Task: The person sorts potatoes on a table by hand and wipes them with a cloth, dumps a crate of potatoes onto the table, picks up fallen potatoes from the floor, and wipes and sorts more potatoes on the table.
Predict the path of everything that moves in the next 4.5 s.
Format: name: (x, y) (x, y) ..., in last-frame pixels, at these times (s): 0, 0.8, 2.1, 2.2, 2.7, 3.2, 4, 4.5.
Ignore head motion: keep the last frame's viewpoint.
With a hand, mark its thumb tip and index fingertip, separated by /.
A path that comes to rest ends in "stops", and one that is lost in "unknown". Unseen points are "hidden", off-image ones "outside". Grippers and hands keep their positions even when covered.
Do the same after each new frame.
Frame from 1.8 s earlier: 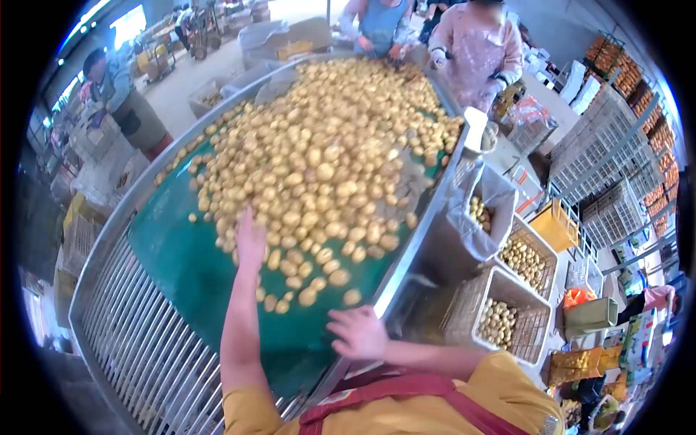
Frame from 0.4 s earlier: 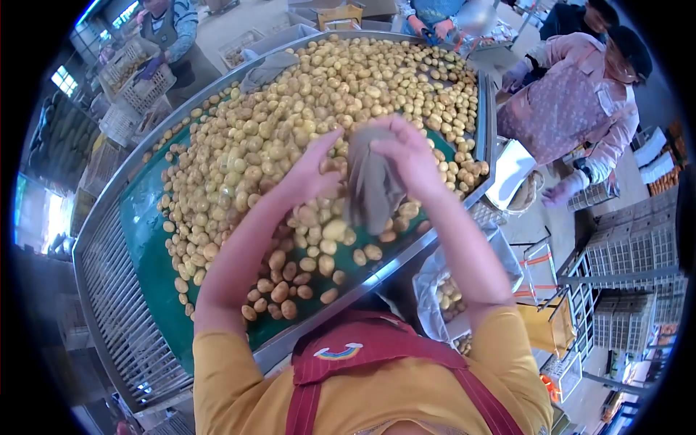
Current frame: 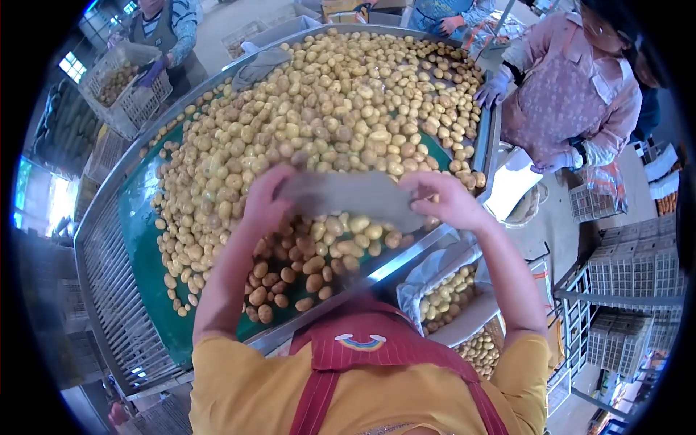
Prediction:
gray-brown cloth: (350, 198) (348, 219) (327, 205) (327, 205) (318, 206) (304, 201) (326, 192) (291, 178)
round yellow potato: hidden hidden hidden hidden (391, 219) (551, 325) hidden hidden
left hand: (291, 198)/(294, 170) (315, 242)/(310, 210) (280, 207)/(271, 178) (282, 202)/(272, 177) (274, 206)/(256, 196) (267, 198)/(249, 184) (310, 183)/(306, 160) (269, 172)/(272, 145)
right hand: (415, 200)/(404, 177) (395, 168)/(396, 154) (478, 311)/(478, 303) (450, 274)/(454, 265) (389, 229)/(400, 218) (549, 319)/(560, 324) (359, 209)/(349, 159) (368, 203)/(353, 188)

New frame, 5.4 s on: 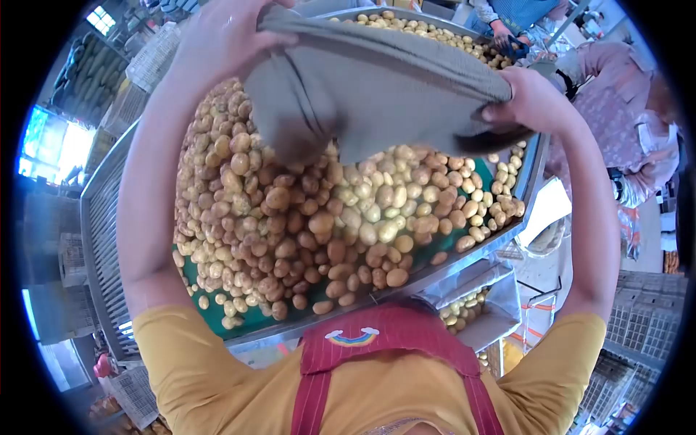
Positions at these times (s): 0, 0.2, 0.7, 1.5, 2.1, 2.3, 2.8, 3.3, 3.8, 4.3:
gray-brown cloth: (364, 92) (371, 44) (353, 145) (349, 145) (363, 186) (357, 205) (363, 210) (363, 215) (352, 211) (369, 200)
left hand: (275, 37)/(277, 8) (256, 20)/outside (293, 187)/(301, 170) (284, 145)/(282, 130) (323, 258)/(335, 243) (352, 241)/(350, 227) (369, 168)/(363, 170) (304, 216)/(316, 213) (272, 182)/(273, 165) (240, 80)/(250, 68)
right hand: (488, 107)/(486, 76) (516, 76)/(509, 43) (448, 169)/(440, 158) (401, 173)/(423, 139) (452, 218)/(449, 205) (443, 228)/(442, 212) (432, 208)/(436, 199) (456, 246)/(460, 245) (437, 239)/(443, 215) (503, 179)/(503, 173)

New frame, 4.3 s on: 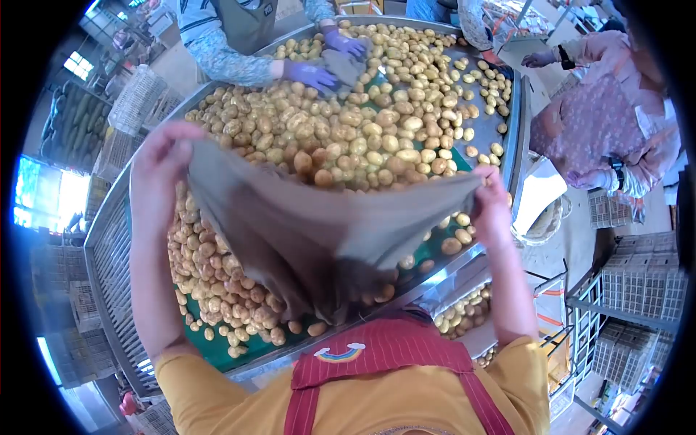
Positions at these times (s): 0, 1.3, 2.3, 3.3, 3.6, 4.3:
gray-brown cloth: (321, 234) (378, 135) (383, 140) (384, 172) (390, 138) (319, 142)
left hand: (182, 145)/(189, 130) (351, 143)/(365, 121) (359, 208)/(367, 171) (353, 235)/(368, 213) (365, 184)/(376, 170) (237, 125)/(247, 119)
right hand: (473, 180)/(473, 173) (377, 164)/(373, 136) (392, 189)/(382, 170) (403, 241)/(392, 204) (405, 196)/(403, 160) (418, 138)/(417, 120)

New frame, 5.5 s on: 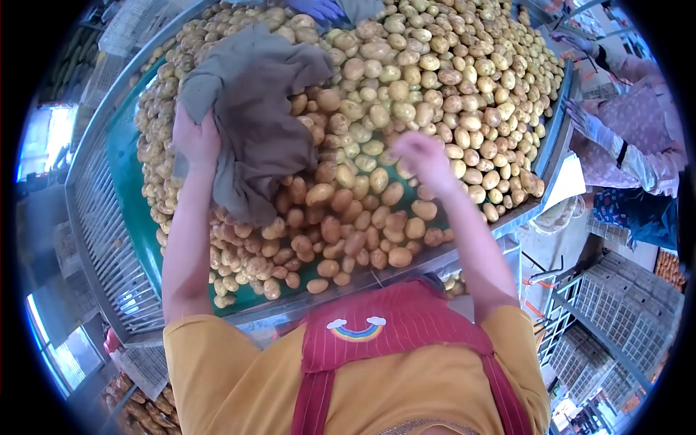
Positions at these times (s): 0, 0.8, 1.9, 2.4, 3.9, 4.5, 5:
gray-brown cloth: (256, 114) (257, 119) (256, 111) (254, 116) (389, 149) (395, 81) (386, 68)
small yellow potato: (405, 165) (450, 174) (381, 86) (449, 190) hidden hidden hidden
left hand: (209, 103)/(193, 92) (206, 102)/(192, 90) (205, 106)/(188, 93) (200, 107)/(180, 99) (352, 123)/(368, 87) (352, 107)/(385, 70) (355, 106)/(381, 84)
right hand: (401, 149)/(397, 145) (430, 184)/(432, 172) (379, 94)/(370, 83) (449, 175)/(435, 161) (468, 157)/(458, 123) (402, 116)/(392, 79) (398, 126)/(398, 106)

